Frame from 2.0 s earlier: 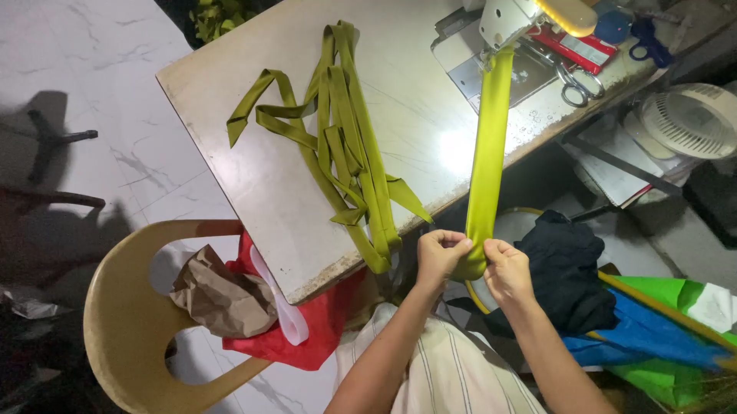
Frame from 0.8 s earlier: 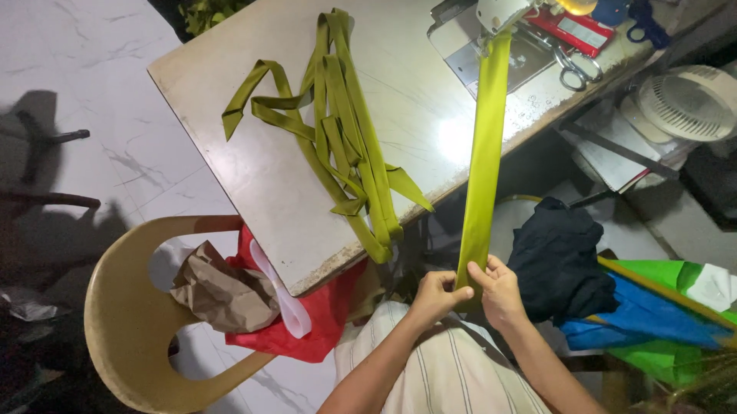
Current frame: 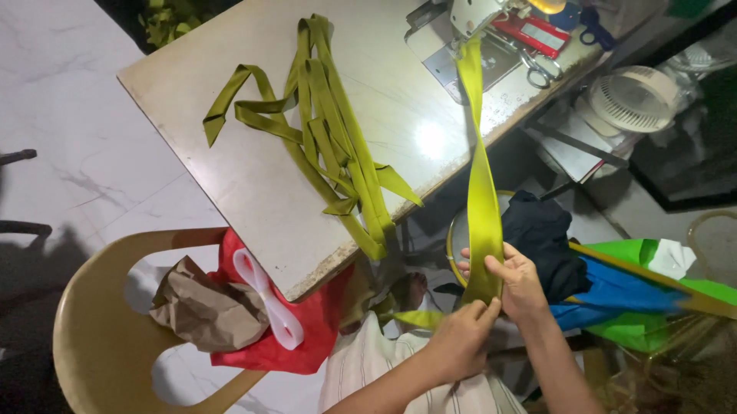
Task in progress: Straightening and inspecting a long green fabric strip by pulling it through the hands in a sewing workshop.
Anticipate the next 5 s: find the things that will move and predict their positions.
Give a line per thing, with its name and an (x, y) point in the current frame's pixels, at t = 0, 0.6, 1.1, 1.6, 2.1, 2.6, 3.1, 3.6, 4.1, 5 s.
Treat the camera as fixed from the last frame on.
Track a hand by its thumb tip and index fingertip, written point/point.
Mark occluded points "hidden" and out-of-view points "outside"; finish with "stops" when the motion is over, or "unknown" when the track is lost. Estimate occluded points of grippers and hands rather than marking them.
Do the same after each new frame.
long green fabric strip: (484, 213) (481, 204) (487, 197) (487, 190) (482, 182) (484, 177) (484, 179) (478, 181) (479, 175) (470, 177)
left hand: (482, 344)/(499, 307) (500, 229)/(486, 222) (505, 243)/(488, 217) (506, 233)/(492, 214) (503, 224)/(488, 218) (508, 219)/(480, 220) (486, 229)/(466, 212) (485, 244)/(472, 229) (464, 237)/(463, 232) (468, 226)/(454, 223)
right hand: (485, 259)/(476, 245) (484, 258)/(477, 244) (485, 261)/(481, 244) (498, 239)/(510, 236) (503, 227)/(502, 228) (505, 223)/(506, 224) (495, 232)/(494, 230) (479, 235)/(480, 232) (472, 228)/(473, 224) (465, 231)/(467, 227)

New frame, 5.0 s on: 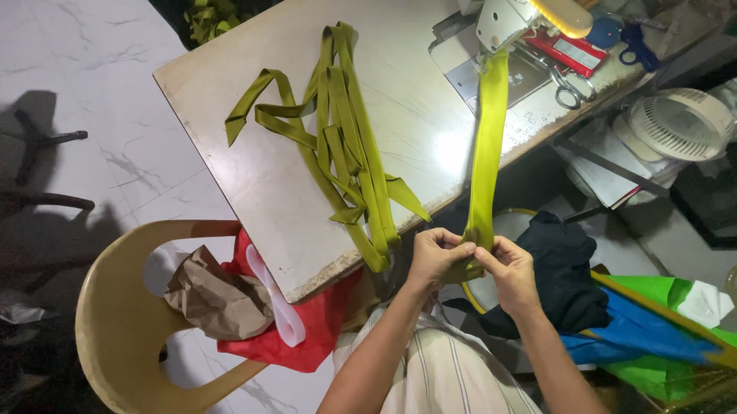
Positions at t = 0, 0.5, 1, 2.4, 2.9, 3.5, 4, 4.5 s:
left hand: (475, 243)/(461, 239) (480, 242)/(471, 236) (477, 247)/(469, 238) (470, 251)/(464, 243) (471, 250)/(466, 241) (466, 254)/(466, 247) (463, 253)/(467, 247) (477, 259)/(466, 248)
right hand: (471, 248)/(474, 245) (471, 251)/(473, 248) (472, 249)/(470, 242) (481, 246)/(485, 248) (477, 250)/(480, 249) (471, 252)/(482, 240) (465, 248)/(488, 236) (471, 251)/(491, 235)

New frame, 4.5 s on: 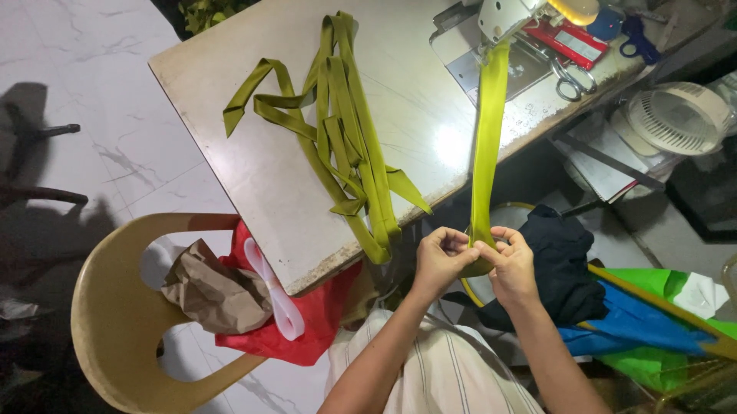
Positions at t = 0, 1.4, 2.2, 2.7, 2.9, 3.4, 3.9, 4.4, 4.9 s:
long green fabric strip: (481, 187) (479, 186) (484, 189) (483, 192) (487, 188) (504, 205) (497, 198) (492, 240) (457, 314)
left hand: (479, 252)/(468, 240) (469, 242)/(461, 238) (472, 260)/(469, 252) (469, 281)/(468, 276) (474, 290)/(473, 285) (469, 240)/(469, 236) (512, 218)/(500, 215) (504, 245)/(500, 241) (460, 332)/(461, 327)
right hand: (472, 243)/(493, 228) (472, 242)/(491, 223) (474, 245)/(470, 237) (469, 244)/(471, 239) (475, 258)/(492, 242) (504, 250)/(498, 239) (499, 253)/(491, 239) (476, 363)/(460, 356) outside

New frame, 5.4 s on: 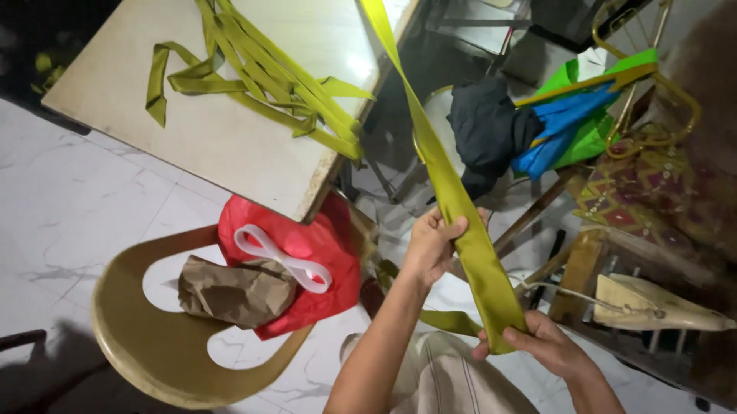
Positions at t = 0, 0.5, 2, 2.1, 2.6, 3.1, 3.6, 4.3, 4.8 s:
long green fabric strip: (457, 207) (489, 297) (515, 357) (516, 358) (507, 337) (487, 314) (487, 328) (445, 292) (434, 290)
left hand: (469, 220)/(470, 209) (518, 326)/(515, 317) outside/(534, 413) outside outside/(533, 403) (508, 400)/(511, 388) outside/(487, 398) (453, 392)/(454, 387) (469, 400)/(450, 394)
right hand: (505, 330)/(480, 331) outside/(512, 403) outside outside outside/(537, 412) (521, 393)/(519, 395) outside/(499, 403) (476, 392)/(479, 381) (471, 400)/(469, 395)

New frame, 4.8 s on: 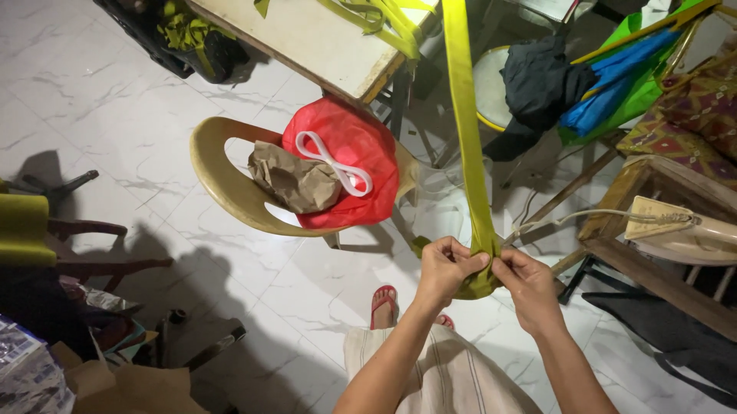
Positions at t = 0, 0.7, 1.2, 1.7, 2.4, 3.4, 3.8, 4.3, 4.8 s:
long green fabric strip: (471, 155) (474, 158) (471, 159) (471, 162) (473, 164) (473, 166) (469, 165) (471, 164) (472, 173)
left hand: (489, 259)/(472, 258) (480, 255)/(472, 253) (484, 262)/(474, 257) (476, 262)/(476, 257) (476, 268)/(465, 250) (475, 273)/(473, 270) (474, 276)/(473, 272) stops
right hand: (491, 260)/(490, 257) (487, 268)/(492, 264) (480, 266)/(489, 257) (479, 266)/(493, 250) (487, 266)/(491, 266) (480, 278)/(486, 274) (488, 243)/(486, 253) (479, 257)/(483, 259) (483, 268)/(488, 270)

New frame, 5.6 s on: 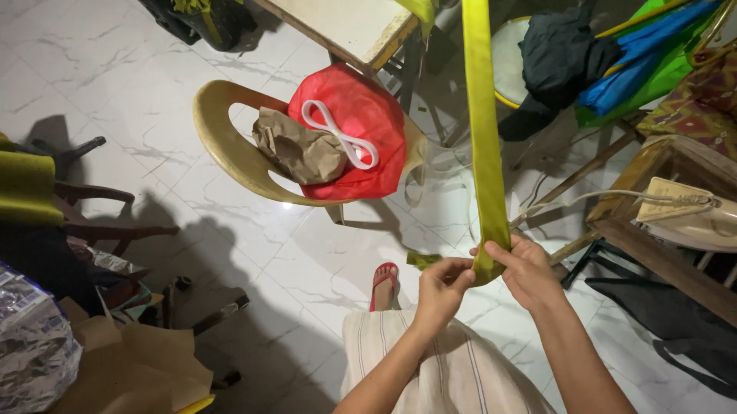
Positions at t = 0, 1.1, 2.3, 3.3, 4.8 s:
long green fabric strip: (486, 149) (484, 157) (500, 173) (492, 200) (493, 201)
left hand: (477, 272)/(474, 263) (494, 282)/(484, 279) (492, 285)/(496, 288) (491, 311)/(486, 307) (494, 308)/(487, 299)
right hand: (485, 243)/(483, 239) (487, 249)/(482, 243) (506, 269)/(507, 273) (503, 302)/(509, 316) (504, 301)/(509, 310)

